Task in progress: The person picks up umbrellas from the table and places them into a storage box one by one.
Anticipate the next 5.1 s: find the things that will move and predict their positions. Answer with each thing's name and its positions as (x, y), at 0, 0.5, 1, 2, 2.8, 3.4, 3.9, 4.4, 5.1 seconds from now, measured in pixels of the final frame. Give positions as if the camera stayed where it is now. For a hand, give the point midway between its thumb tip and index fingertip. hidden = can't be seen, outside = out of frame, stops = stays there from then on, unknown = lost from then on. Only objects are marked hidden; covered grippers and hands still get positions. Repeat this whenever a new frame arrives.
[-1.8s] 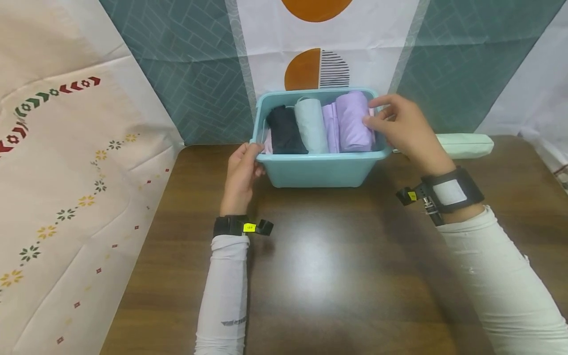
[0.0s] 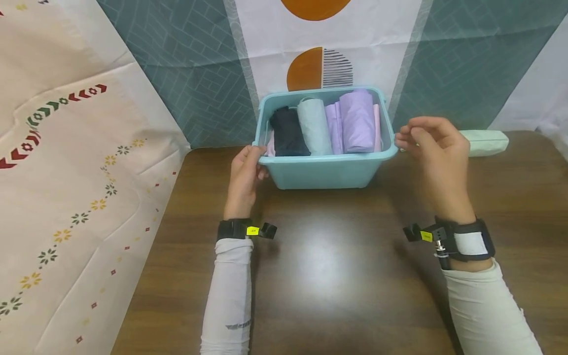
mint green folded umbrella: (475, 143) (475, 143) (475, 143) (475, 143) (465, 144) (463, 144) (458, 149) (453, 161) (454, 163)
right hand: (410, 126) (441, 123) (449, 132) (442, 143) (452, 139) (446, 138) (445, 151) (445, 156) (446, 164)

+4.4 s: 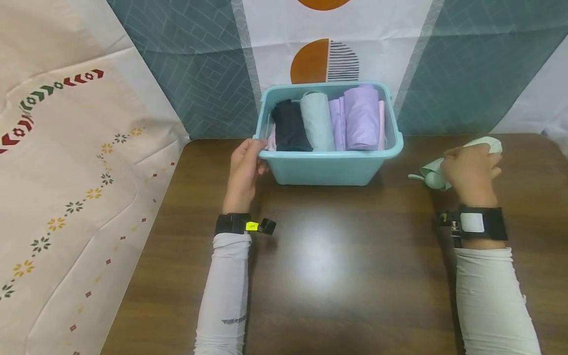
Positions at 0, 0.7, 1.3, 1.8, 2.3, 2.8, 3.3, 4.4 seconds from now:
mint green folded umbrella: (461, 163) (462, 164) (461, 164) (454, 146) (456, 143) (462, 143) (463, 142) (468, 143)
right hand: (450, 157) (450, 165) (448, 163) (451, 144) (459, 135) (469, 133) (465, 137) (456, 140)

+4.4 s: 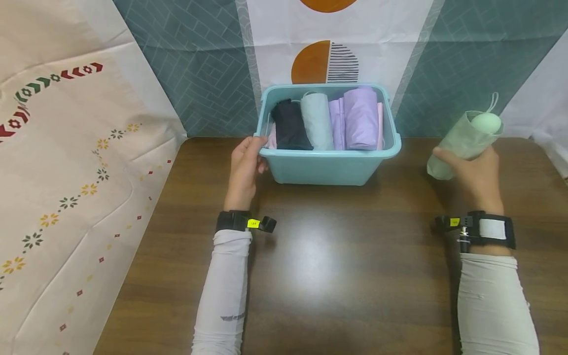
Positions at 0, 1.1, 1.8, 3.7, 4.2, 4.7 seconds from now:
mint green folded umbrella: (462, 145) (512, 125) (521, 128) (392, 109) (386, 109) (373, 105)
right hand: (450, 142) (499, 117) (513, 117) (368, 123) (383, 92) (374, 90)

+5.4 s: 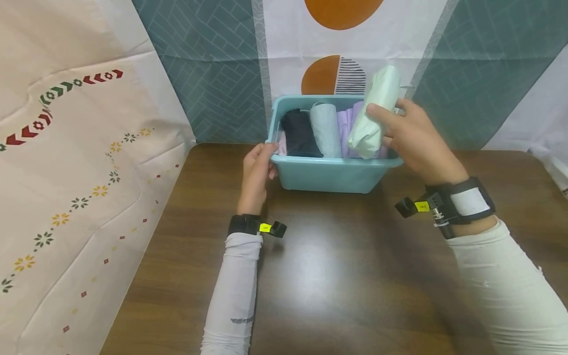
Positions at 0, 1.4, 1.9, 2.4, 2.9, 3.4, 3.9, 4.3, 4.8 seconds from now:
mint green folded umbrella: (375, 111) (368, 116) (341, 125) stops
right hand: (374, 103) (373, 99) (367, 107) (366, 114) (367, 121) (388, 125) (413, 138) (414, 155) (419, 172)

